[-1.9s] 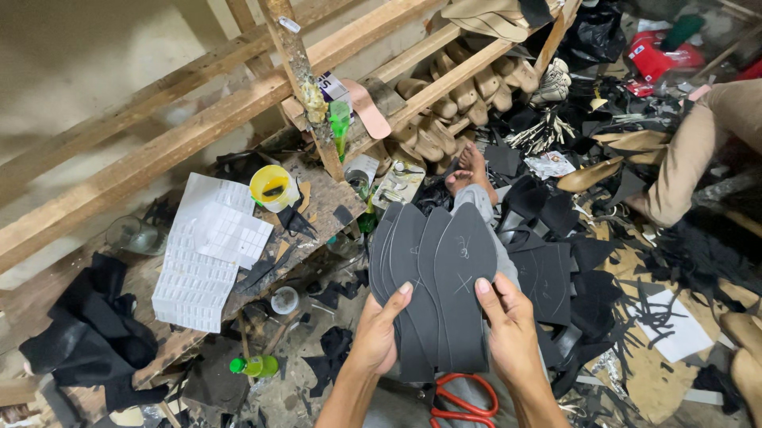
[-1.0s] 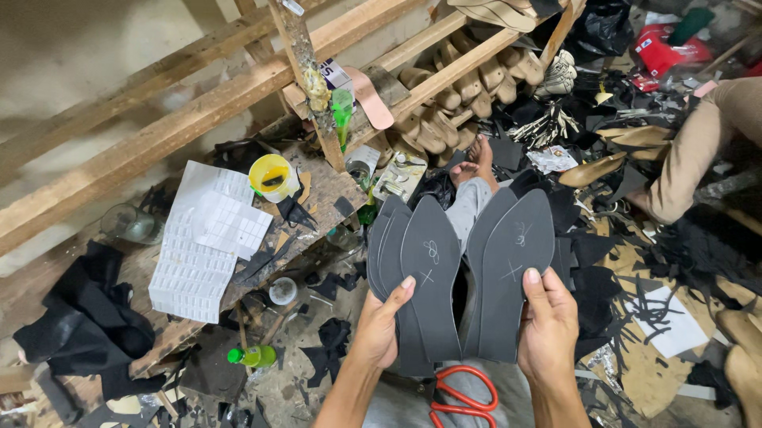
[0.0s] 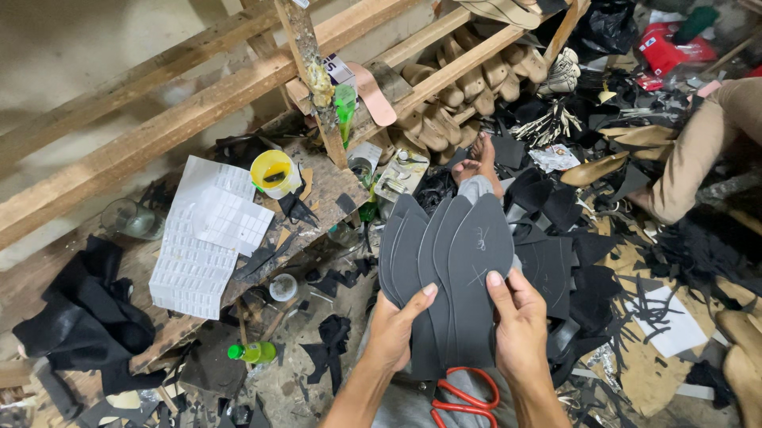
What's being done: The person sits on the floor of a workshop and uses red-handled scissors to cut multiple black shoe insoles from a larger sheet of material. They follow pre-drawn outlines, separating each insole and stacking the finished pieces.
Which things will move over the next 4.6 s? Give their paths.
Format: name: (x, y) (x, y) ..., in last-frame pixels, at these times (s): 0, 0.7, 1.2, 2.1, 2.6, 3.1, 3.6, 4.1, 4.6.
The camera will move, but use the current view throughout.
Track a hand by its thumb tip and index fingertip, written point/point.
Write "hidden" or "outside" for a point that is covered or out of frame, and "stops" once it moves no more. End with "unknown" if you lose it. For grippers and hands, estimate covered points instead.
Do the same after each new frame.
stack of black cut insoles: (445, 283) (464, 282) (458, 286) (464, 283) (472, 278) (429, 288) (410, 255) (327, 190) (327, 193)
left hand: (429, 291)/(419, 260) (414, 280)/(423, 261) (409, 280)/(421, 266) (404, 278)/(417, 267) (413, 274)/(415, 259) (434, 294)/(420, 269) (402, 269)/(390, 257) (323, 177)/(312, 173) (408, 267)/(406, 241)
right hand: (503, 274)/(491, 255) (502, 276)/(499, 254) (491, 283)/(484, 260) (499, 280)/(496, 254) (486, 283)/(493, 255) (431, 296)/(451, 247) (427, 277)/(432, 248) (494, 293)/(494, 271) (483, 310)/(496, 275)

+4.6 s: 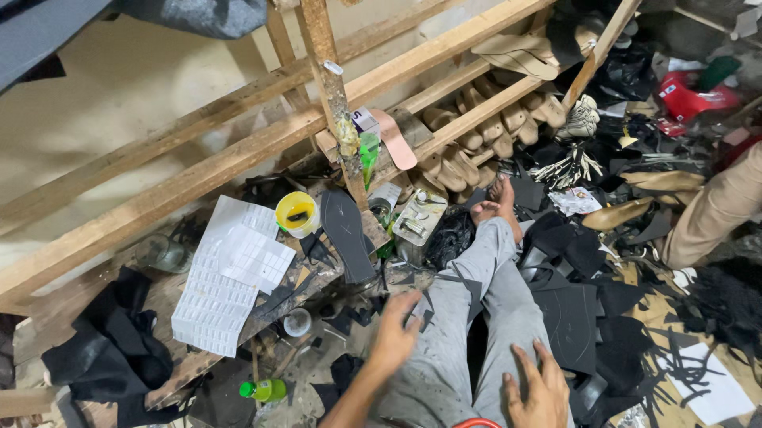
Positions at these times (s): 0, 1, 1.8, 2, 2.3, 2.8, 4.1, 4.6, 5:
red-handled scissors: (476, 423) (476, 423) (476, 423) (476, 423) (476, 423) (476, 423) (476, 423) outside outside
black sheet with four insole outlines: (563, 325) (563, 325) (563, 325) (563, 325) (563, 325) (563, 325) (502, 312) (480, 320) (471, 318)
left hand: (426, 315)/(424, 287) (464, 314)/(462, 288) (482, 281)/(478, 269) (469, 264)/(469, 258) (383, 314)/(369, 297) (451, 336)/(440, 286) (445, 349)/(432, 303) (441, 355)/(427, 307) (436, 354)/(446, 327)
right hand: (503, 366)/(517, 329) (493, 313)/(506, 297) (508, 289)/(518, 290) (535, 284)/(534, 285) (595, 317)/(600, 313) (590, 331)/(624, 329) (528, 296)/(505, 300) outside/(457, 424) outside

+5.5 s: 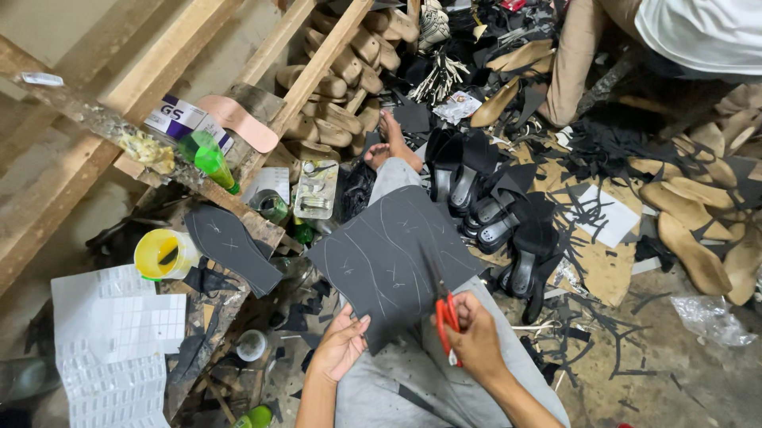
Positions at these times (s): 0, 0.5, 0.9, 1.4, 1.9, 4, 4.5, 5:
red-handled scissors: (443, 304) (432, 305) (423, 305) (416, 305) (415, 307) (365, 322) (365, 316) (395, 303)
right hand: (443, 320)/(452, 312) (436, 325)/(442, 313) (435, 322)/(441, 309) (431, 319)/(437, 307) (428, 318)/(437, 305) (383, 286)/(397, 265) (380, 284)/(395, 262) (406, 275)/(420, 265)

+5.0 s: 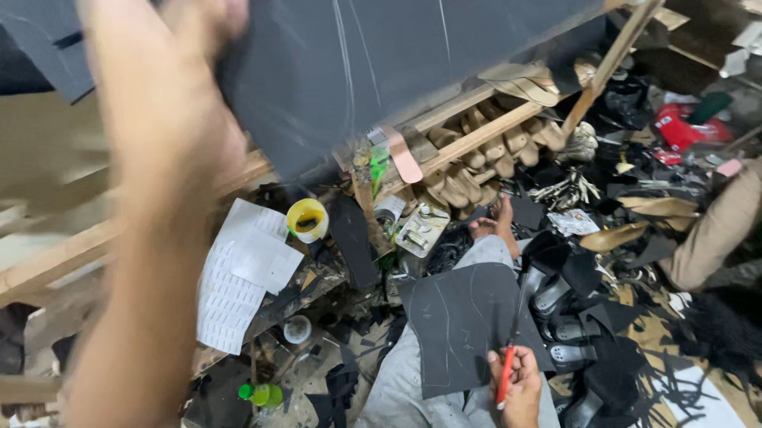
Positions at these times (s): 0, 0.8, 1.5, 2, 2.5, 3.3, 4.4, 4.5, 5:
red-handled scissors: (510, 351) (585, 393) (519, 425) (468, 410) (469, 412) (475, 410) (476, 398) (475, 397) (465, 380)
black sheet with three insole outlines: (381, 59) (476, 365) (440, 275) (464, 276) (467, 272) (466, 315) (482, 340) (482, 340) (476, 341)
left hand: (273, 81)/(237, 43) (426, 373)/(430, 350) (398, 306)/(401, 296) (419, 309)/(420, 298) (422, 311)/(423, 300) (434, 323)/(434, 308) (438, 356)/(442, 345) (437, 354)/(442, 344) (424, 322)/(432, 313)
right hand: (490, 344)/(506, 342) (539, 405)/(553, 377) outside/(500, 427) outside/(457, 422) (454, 413)/outside (462, 418)/outside (459, 405)/(462, 422) (461, 404)/(462, 418) (460, 386)/(457, 400)

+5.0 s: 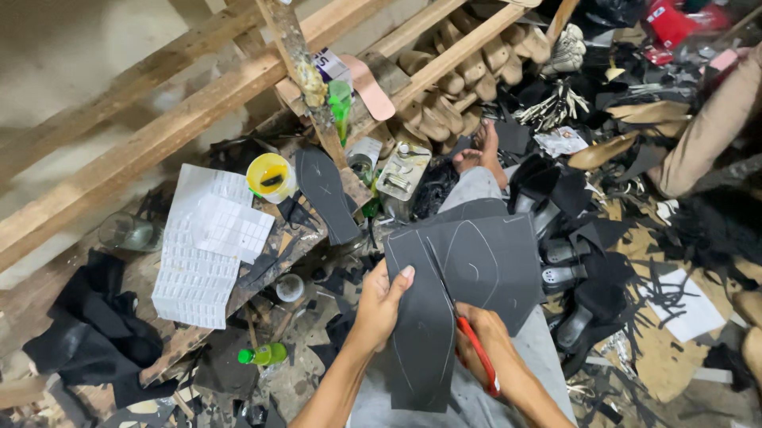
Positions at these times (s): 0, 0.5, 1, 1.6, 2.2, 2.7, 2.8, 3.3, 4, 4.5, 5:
red-handled scissors: (460, 317) (435, 288) (496, 295) (500, 292) (601, 293) (552, 300) (542, 306) (472, 361) (477, 359) (478, 350) (486, 341)
black sheet with three insole outlines: (467, 285) (458, 278) (458, 278) (456, 291) (492, 294) (453, 309) (428, 294) (404, 228) (440, 249) (444, 260) (451, 269)
rough-cut black insole piece: hidden (402, 314) (414, 303) (432, 294) (217, 228) stops
left hand: (411, 268)/(419, 256) (398, 270)/(406, 259) (398, 268)/(398, 256) (431, 293)/(406, 263) (207, 229)/(167, 211) (439, 314)/(434, 292) (422, 299)/(415, 277) (409, 260)/(400, 231) (435, 281)/(428, 251) (440, 293)/(436, 265) (438, 283)/(434, 264)
right hand: (455, 325)/(453, 337) (431, 295)/(439, 311) (477, 300)/(490, 307) (491, 286)/(502, 269) (518, 289)/(536, 268) (517, 309)/(527, 292) (513, 321)/(522, 306) (467, 381)/(465, 352) (459, 358)/(465, 365) (462, 358)/(469, 364) (472, 355)/(461, 354)

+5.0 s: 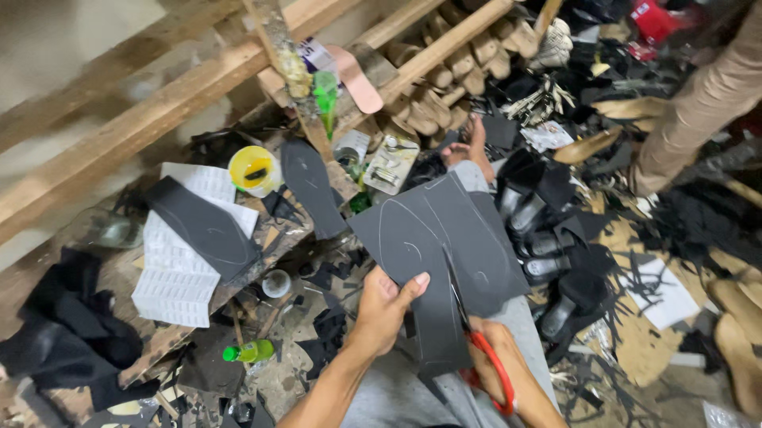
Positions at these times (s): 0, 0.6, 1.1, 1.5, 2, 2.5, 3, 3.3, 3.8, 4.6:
red-handled scissors: (472, 333) (470, 341) (467, 327) (464, 307) (529, 290) (522, 301) (517, 298) (516, 301) (559, 340) (437, 381)
black sheet with four insole outlines: (498, 238) (498, 238) (498, 238) (498, 238) (498, 238) (498, 238) (498, 238) (417, 264) (475, 254) (468, 262)
black sheet with three insole outlines: (436, 262) (431, 275) (432, 281) (465, 271) (458, 292) (417, 274) (204, 227) stops
rough-cut black insole piece: hidden hidden hidden (413, 324) (435, 311) (392, 292) (187, 243) stops
left hand: (423, 276)/(419, 257) (416, 272)/(413, 258) (418, 290)/(418, 273) (421, 293)/(422, 276) (442, 284)/(421, 263) (389, 276)/(370, 255) (251, 228)/(215, 214) (413, 265)/(387, 249) (483, 273)/(479, 248) (375, 295)/(378, 269)
right hand: (458, 347)/(447, 346) (460, 338)/(456, 355) (452, 330)/(462, 357) (451, 309)/(458, 331) (493, 281)/(490, 293) (497, 278)/(496, 287) (487, 269)/(486, 283) (487, 269)/(485, 287) (532, 311)/(528, 316) (420, 396)/(414, 409)

